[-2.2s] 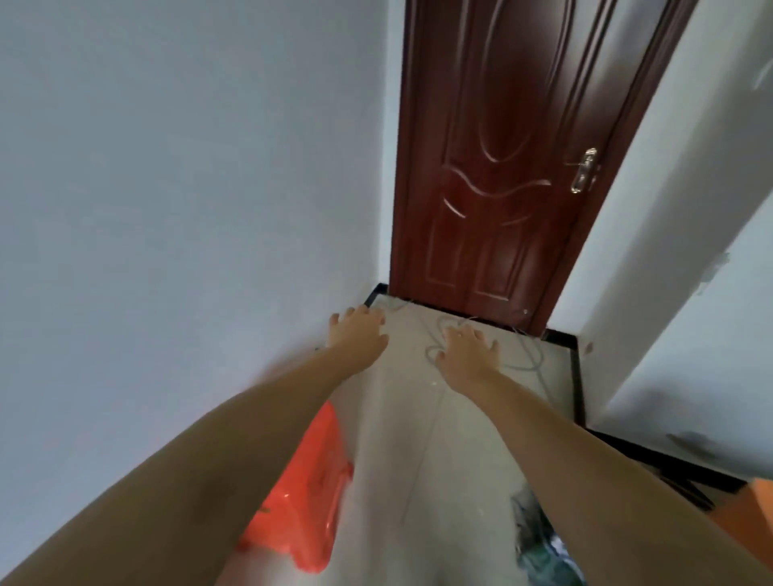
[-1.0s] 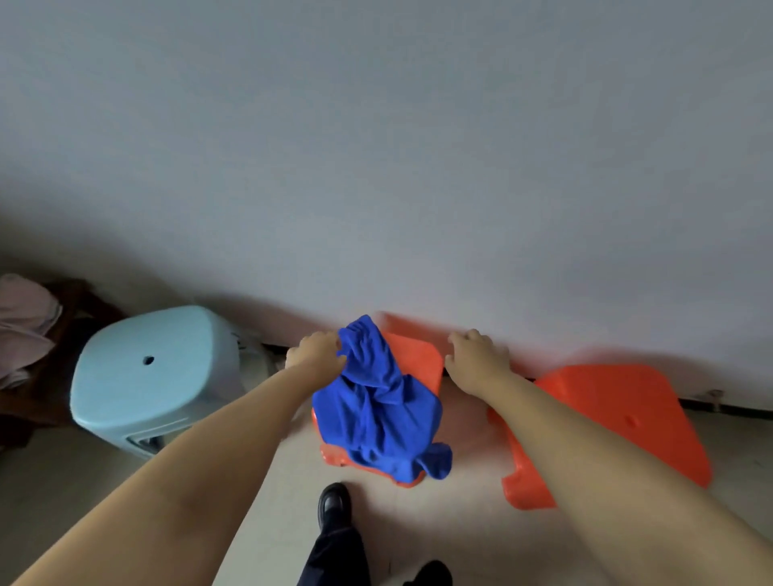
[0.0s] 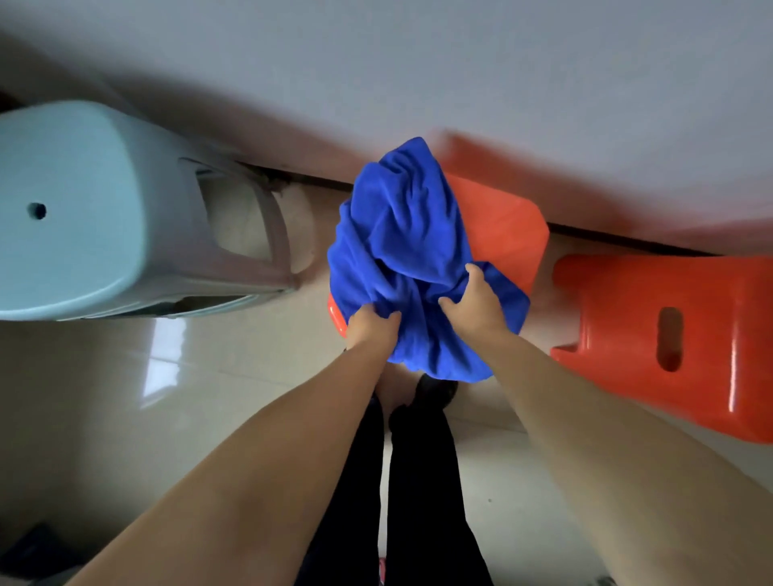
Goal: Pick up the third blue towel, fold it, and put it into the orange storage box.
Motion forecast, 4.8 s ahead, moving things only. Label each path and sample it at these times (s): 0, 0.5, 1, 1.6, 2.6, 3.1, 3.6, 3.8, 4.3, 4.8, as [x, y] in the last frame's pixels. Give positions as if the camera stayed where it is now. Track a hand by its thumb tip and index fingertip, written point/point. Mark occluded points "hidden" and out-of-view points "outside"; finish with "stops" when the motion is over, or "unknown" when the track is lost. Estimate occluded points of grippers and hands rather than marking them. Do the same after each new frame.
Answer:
bright blue towel: [417, 266] [445, 300] hidden hidden hidden hidden hidden hidden hidden hidden
left hand: [395, 314]/[379, 315] [367, 281]/[406, 287] [620, 38]/[693, 156] unknown
right hand: [445, 298]/[468, 267] [574, 235]/[547, 218] unknown

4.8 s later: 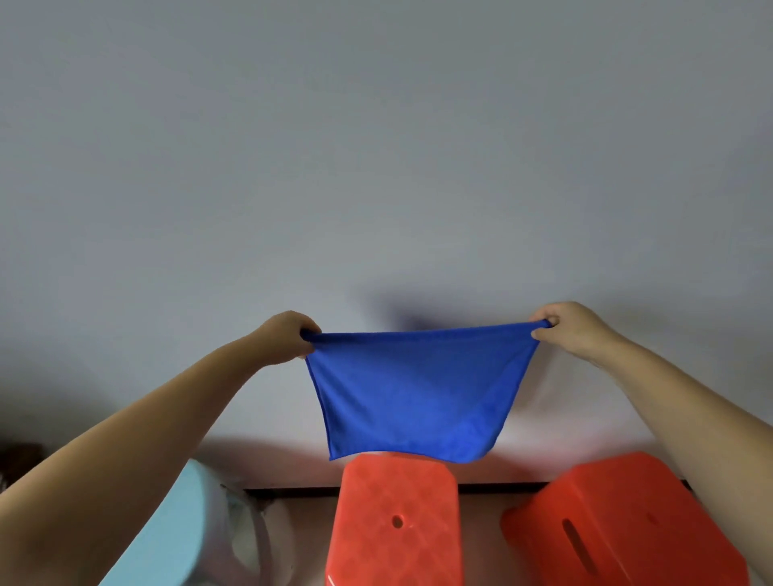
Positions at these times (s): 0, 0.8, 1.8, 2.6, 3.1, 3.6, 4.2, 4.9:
bright blue towel: [417, 391] [404, 372] [399, 539] [398, 546] [412, 518] [402, 526] [413, 518] [375, 518]
left hand: [304, 345]/[317, 343] [317, 335]/[321, 330] [312, 576]/[318, 569] [331, 521]/[330, 532] [339, 504]/[341, 513] [333, 532]/[334, 537] [334, 529]/[334, 535] [327, 509]/[345, 521]
right hand: [537, 336]/[529, 332] [508, 335]/[512, 335] [497, 566]/[502, 564] [459, 514]/[456, 537] [477, 501]/[477, 512] [456, 506]/[451, 518] [458, 501]/[452, 499] [341, 523]/[347, 507]

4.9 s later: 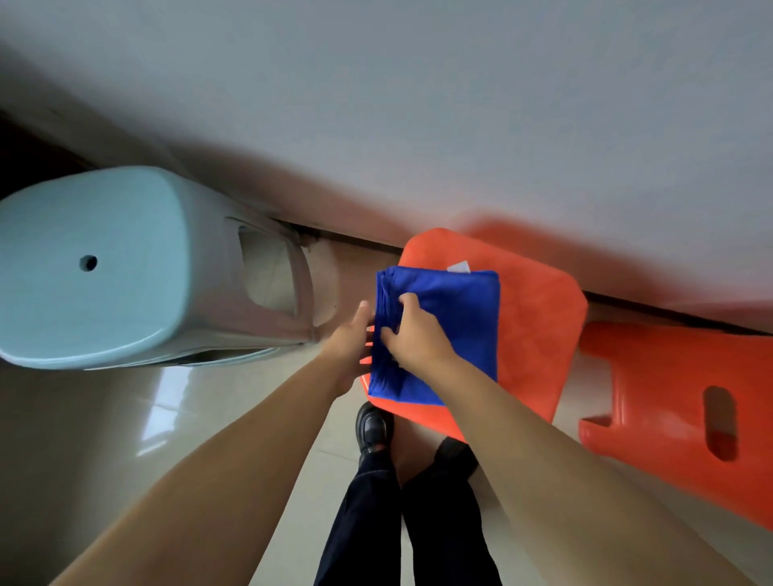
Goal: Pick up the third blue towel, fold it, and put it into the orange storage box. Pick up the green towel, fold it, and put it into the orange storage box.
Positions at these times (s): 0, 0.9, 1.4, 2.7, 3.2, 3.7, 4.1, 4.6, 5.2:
bright blue towel: [441, 332] [488, 328] outside hidden hidden outside outside outside outside
left hand: [368, 302]/[393, 323] [426, 284]/[431, 294] outside unknown
right hand: [387, 327]/[399, 303] [540, 322]/[540, 301] outside unknown

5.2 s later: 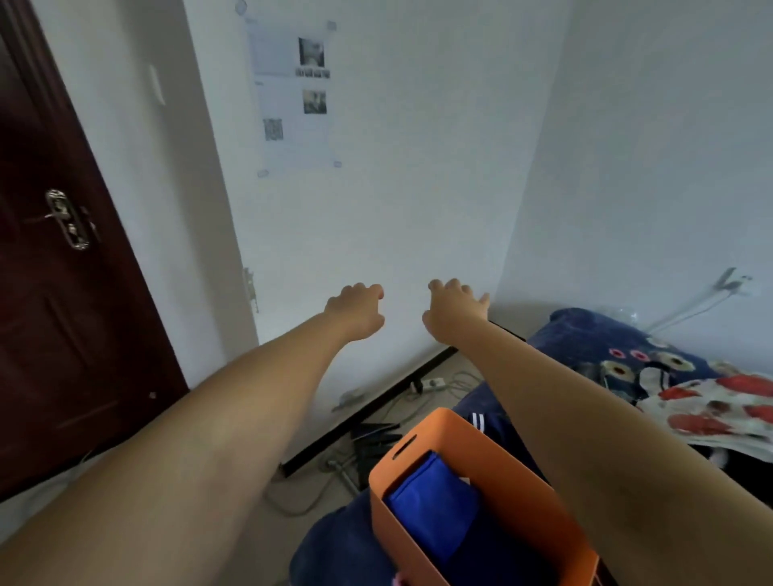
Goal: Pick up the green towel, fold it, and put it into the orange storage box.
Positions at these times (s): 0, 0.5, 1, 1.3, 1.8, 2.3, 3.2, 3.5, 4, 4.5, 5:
left hand: [378, 313]/[377, 292] [209, 420]/[191, 388] unknown
right hand: [432, 309]/[434, 287] [262, 374]/[248, 339] unknown

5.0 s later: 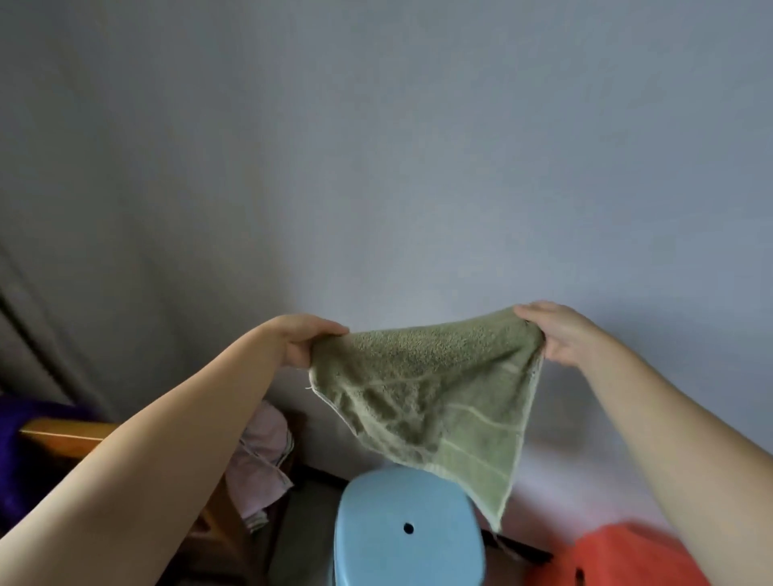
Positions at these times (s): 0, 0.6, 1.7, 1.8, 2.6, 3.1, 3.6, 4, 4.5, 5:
green towel: [435, 393] [441, 406] [438, 387] [436, 388] [431, 410] [418, 390] [415, 406] [402, 526] [400, 534] [403, 537]
left hand: [352, 338]/[356, 344] [339, 328]/[341, 325] [331, 322]/[338, 320] [325, 323]/[334, 324] [342, 342]/[347, 334] [341, 338]/[341, 343] [327, 401]/[326, 400] [316, 559]/[314, 560] [330, 486]/[329, 488] [345, 467]/[340, 481]
right hand: [511, 313]/[512, 316] [550, 318]/[542, 307] [547, 307]/[537, 292] [550, 315]/[539, 305] [540, 344]/[532, 339] [517, 344]/[516, 347] [499, 395]/[502, 398] [507, 583]/[511, 577] [475, 501]/[474, 500] [471, 488]/[475, 499]

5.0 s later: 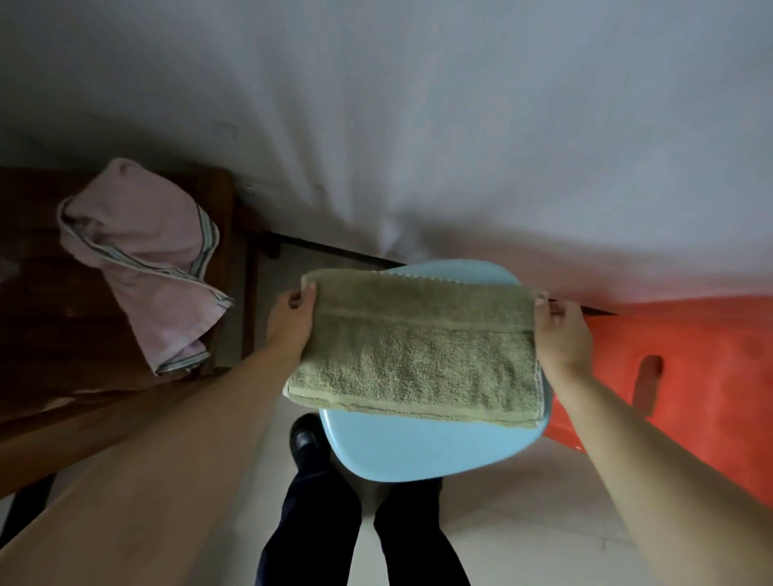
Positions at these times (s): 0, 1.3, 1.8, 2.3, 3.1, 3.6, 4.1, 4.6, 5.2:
green towel: [418, 348] [457, 374] [393, 354] [395, 362] [494, 371] hidden hidden hidden hidden
left hand: [313, 279]/[310, 292] [348, 365]/[328, 357] [330, 340]/[337, 353] [358, 334]/[335, 348] [447, 318]/[445, 315] unknown
right hand: [543, 300]/[543, 311] [569, 375]/[575, 384] [343, 348]/[353, 331] [453, 337]/[467, 329] [561, 376]/[548, 336] unknown

